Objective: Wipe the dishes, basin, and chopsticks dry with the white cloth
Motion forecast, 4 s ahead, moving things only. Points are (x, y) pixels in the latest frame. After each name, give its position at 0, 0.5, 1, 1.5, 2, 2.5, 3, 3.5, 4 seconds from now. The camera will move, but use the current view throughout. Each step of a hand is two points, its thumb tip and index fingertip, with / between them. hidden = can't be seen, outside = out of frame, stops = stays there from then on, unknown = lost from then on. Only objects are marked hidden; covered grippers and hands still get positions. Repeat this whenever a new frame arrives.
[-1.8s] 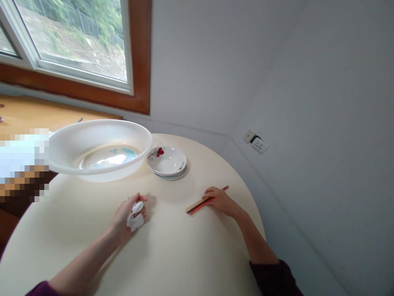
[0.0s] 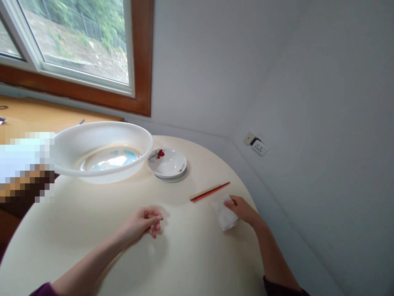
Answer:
left hand: (167, 216)/(161, 220) (147, 223)/(147, 217) (126, 268)/(141, 229) (126, 266)/(141, 229) (126, 262)/(142, 229) (125, 259)/(142, 229) (124, 260)/(141, 229) (125, 261)/(141, 230) (126, 257)/(142, 230)
right hand: (225, 202)/(226, 205) (215, 203)/(211, 191) (163, 255)/(159, 224) unknown

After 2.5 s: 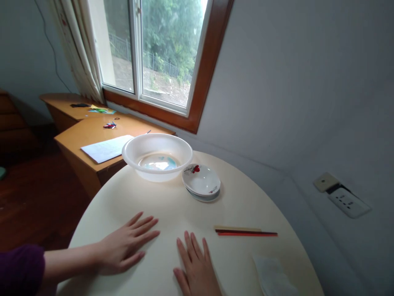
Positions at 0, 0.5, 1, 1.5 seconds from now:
right hand: (177, 269)/(176, 239) (180, 263)/(178, 240) (189, 250)/(183, 243) (190, 250)/(182, 244)

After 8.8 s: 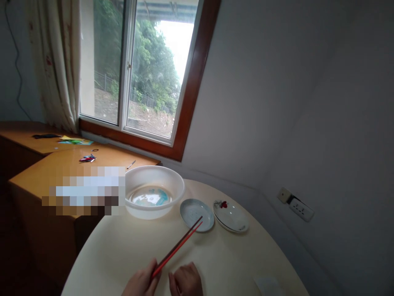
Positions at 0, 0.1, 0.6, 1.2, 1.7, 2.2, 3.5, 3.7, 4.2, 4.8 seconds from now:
bunch of chopsticks: (175, 249) (178, 246) (197, 203) (197, 205) (198, 204) (198, 207) (198, 209) (198, 209) (199, 209) (201, 210)
left hand: (158, 270)/(162, 275) (163, 265)/(165, 271) (185, 220)/(188, 218) (190, 214)/(191, 213) (191, 216)/(190, 215) (187, 216)/(187, 219) (185, 222)/(186, 220) (184, 221)/(186, 220) (185, 220)/(186, 219) (174, 227)/(174, 229)

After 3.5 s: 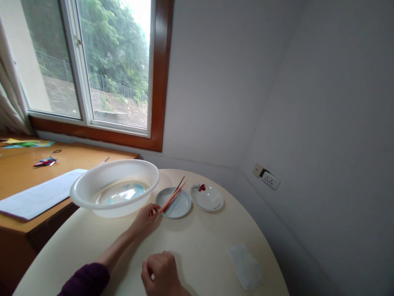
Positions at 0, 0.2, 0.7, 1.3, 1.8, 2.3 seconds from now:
left hand: (158, 212)/(161, 210) (158, 211)/(162, 209) (159, 210)/(161, 209) (146, 220)/(148, 220) (145, 226)/(149, 227) (145, 226)/(149, 228)
right hand: (149, 265)/(149, 276) (149, 265)/(149, 276) (149, 265)/(149, 275) (150, 266)/(145, 267) stops

